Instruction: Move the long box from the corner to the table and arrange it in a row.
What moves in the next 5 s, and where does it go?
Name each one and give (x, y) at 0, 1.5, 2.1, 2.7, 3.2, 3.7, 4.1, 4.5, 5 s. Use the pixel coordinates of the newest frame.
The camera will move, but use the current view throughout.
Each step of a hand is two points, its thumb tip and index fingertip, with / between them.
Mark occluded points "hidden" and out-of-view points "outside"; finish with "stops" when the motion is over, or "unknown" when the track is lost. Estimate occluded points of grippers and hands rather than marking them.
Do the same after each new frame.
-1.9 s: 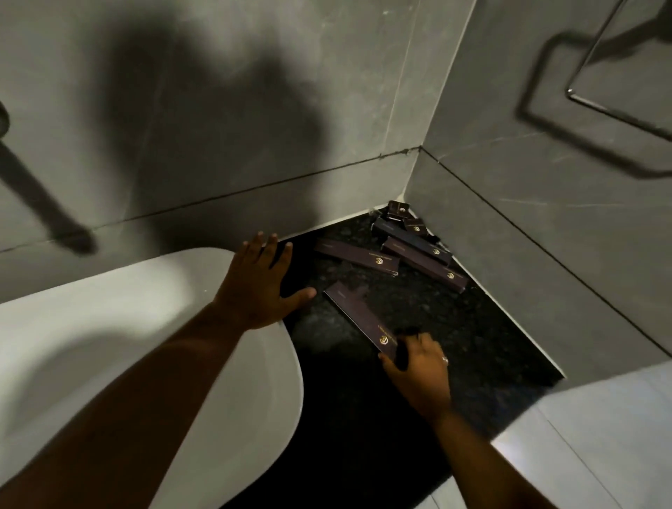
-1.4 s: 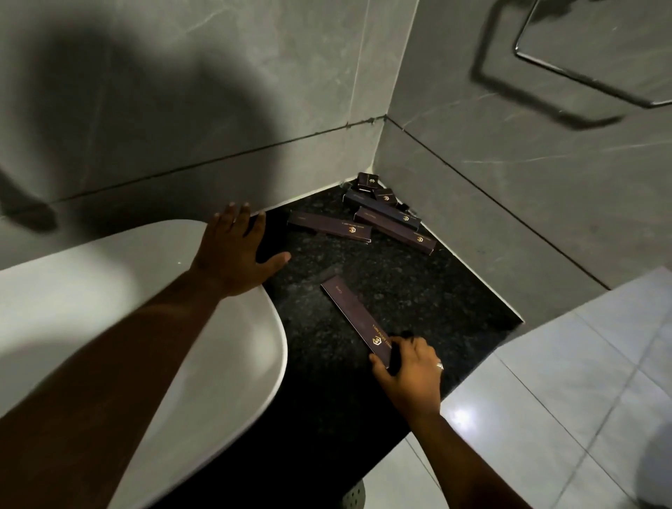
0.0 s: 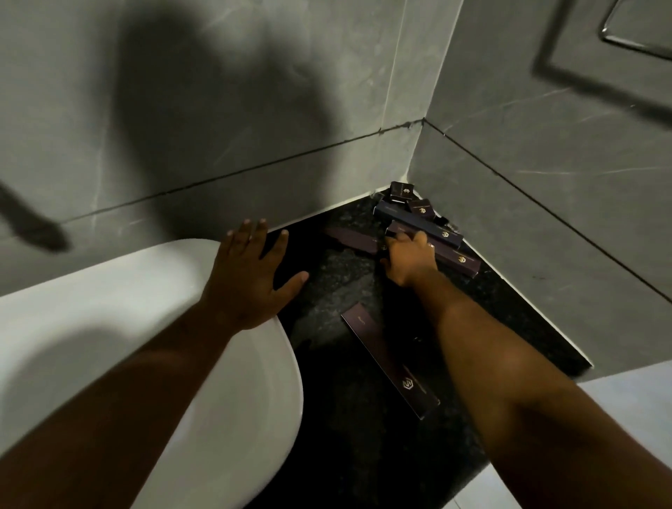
long maroon box: (365, 242) (419, 325) stops
long maroon box: (441, 253) (441, 253) (441, 253) (457, 296) (466, 305) (466, 305) (467, 305) (458, 303) (456, 303)
right hand: (382, 260)/(387, 243) (437, 366)/(454, 339) (461, 286)/(484, 262) (473, 337)/(484, 321) (452, 358)/(478, 332) (440, 372)/(456, 345) (449, 360)/(480, 332) (478, 341)/(498, 321) (472, 344)/(502, 322)

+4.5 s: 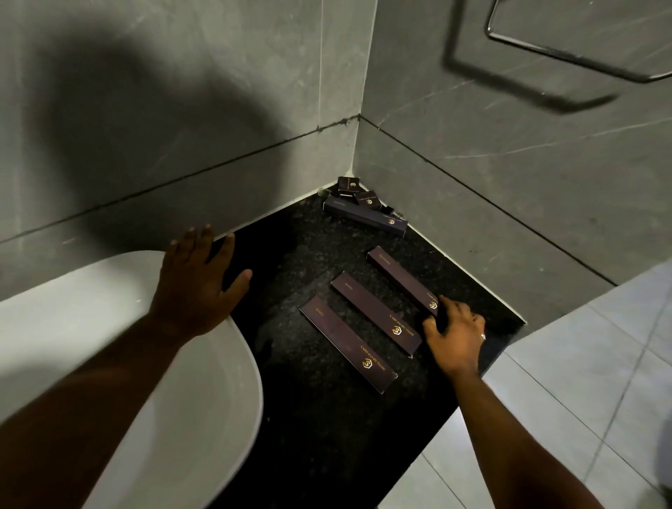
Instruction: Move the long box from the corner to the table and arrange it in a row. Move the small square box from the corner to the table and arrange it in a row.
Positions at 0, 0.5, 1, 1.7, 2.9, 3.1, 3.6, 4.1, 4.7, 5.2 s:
long dark blue box: (365, 216) (365, 216) (365, 216) (365, 216) (431, 259) (433, 259) (435, 259) hidden hidden (397, 255)
small square maroon box: (366, 199) (366, 199) (366, 199) (366, 199) (366, 199) (366, 199) (366, 199) (366, 199) (355, 198) (290, 261)
left hand: (246, 272)/(227, 243) (246, 271)/(228, 242) (245, 273)/(227, 245) (246, 272)/(228, 241) (245, 273)/(229, 247) (246, 273)/(230, 246) (243, 273)/(228, 247) (243, 273)/(226, 247) (235, 274)/(224, 237) (233, 272)/(223, 230)
right hand: (428, 315)/(444, 295) (422, 318)/(446, 295) (400, 350)/(413, 325) (423, 293)/(438, 277) (454, 301)/(463, 283) (453, 301)/(465, 282) (453, 301)/(467, 281) (373, 213)/(384, 200) (349, 209)/(361, 207) (289, 265)/(305, 245)

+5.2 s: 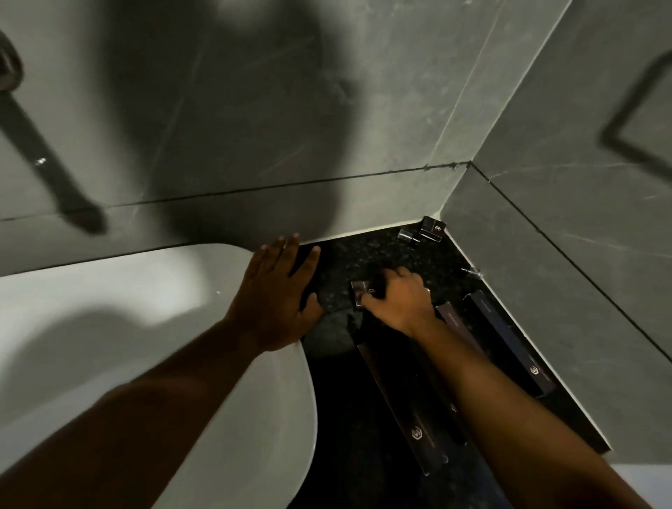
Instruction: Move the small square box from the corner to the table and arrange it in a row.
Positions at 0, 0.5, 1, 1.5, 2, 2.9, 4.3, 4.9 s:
small square maroon box: (362, 293) (344, 308) stops
small square maroon box: (433, 228) (433, 228) (433, 228) (426, 225) (442, 238) (385, 294) (394, 292) (394, 292)
tiny clear bottle: (410, 235) (410, 235) (410, 235) (410, 235) (410, 235) (410, 235) (406, 239) (422, 285)
right hand: (360, 297)/(379, 280) (353, 324)/(341, 290) (362, 314)/(360, 266) (425, 242)/(427, 223) (429, 255)/(442, 241) (390, 313)/(380, 281) (407, 246)/(407, 237) (422, 283)/(427, 285)

